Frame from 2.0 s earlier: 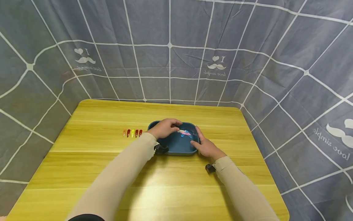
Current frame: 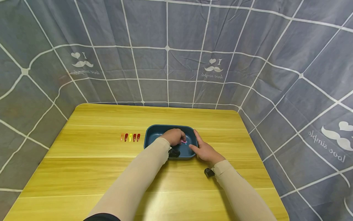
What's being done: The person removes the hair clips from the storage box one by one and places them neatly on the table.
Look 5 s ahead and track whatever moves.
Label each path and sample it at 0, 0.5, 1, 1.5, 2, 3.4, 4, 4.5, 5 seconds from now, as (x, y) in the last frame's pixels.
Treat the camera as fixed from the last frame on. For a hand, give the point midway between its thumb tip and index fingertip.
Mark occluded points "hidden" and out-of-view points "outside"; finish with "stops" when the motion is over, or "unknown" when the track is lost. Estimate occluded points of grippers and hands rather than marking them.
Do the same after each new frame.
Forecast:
light pink hair clip: (184, 142) (184, 142) (183, 141) hidden hidden hidden hidden (183, 136) (178, 130)
left hand: (181, 143) (182, 142) (182, 142) (182, 143) (182, 141) (184, 142) (182, 140) (183, 138) (179, 130)

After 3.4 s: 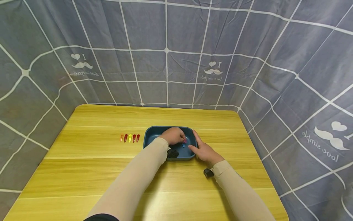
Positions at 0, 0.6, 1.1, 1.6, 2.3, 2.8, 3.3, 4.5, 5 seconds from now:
light pink hair clip: hidden hidden (182, 137) (178, 131) (141, 125) (123, 127) (115, 132) (116, 136) (117, 136)
left hand: (183, 143) (182, 141) (182, 139) (179, 131) (143, 124) (124, 126) (115, 130) (116, 134) (116, 135)

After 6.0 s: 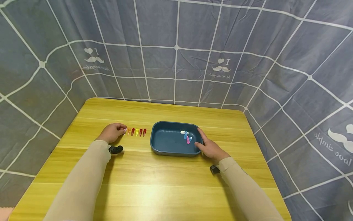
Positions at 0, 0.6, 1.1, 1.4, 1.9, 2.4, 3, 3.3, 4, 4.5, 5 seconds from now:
left hand: (124, 129) (122, 125) (136, 115) (150, 114) (169, 122) (182, 129) (189, 134) (190, 137) (191, 142) (190, 145) (188, 145)

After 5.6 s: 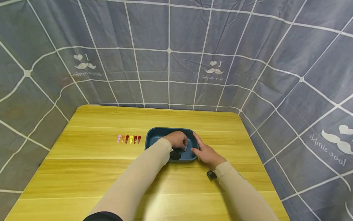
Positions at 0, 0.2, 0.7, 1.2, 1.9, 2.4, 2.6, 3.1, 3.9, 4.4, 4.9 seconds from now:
light blue hair clip: (186, 147) (186, 148) (186, 148) (187, 147) (189, 148) (189, 147) (189, 144) (189, 136) (174, 129) (158, 123) (132, 123)
left hand: (185, 149) (185, 149) (185, 149) (185, 149) (186, 149) (187, 148) (188, 147) (187, 139) (173, 128) (154, 123) (130, 118)

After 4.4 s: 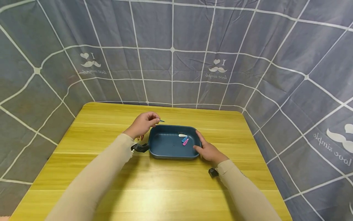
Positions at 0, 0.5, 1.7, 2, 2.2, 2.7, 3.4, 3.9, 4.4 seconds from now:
light blue hair clip: (161, 121) (136, 120) (115, 127) (117, 130) stops
left hand: (158, 120) (134, 116) (115, 127) (115, 130) stops

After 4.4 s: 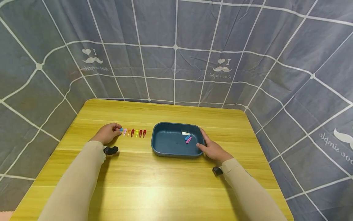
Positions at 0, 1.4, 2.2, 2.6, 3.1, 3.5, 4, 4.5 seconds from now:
left hand: (119, 130) (157, 118) (180, 127) (185, 129) (191, 136) (193, 143) (191, 146) (191, 145)

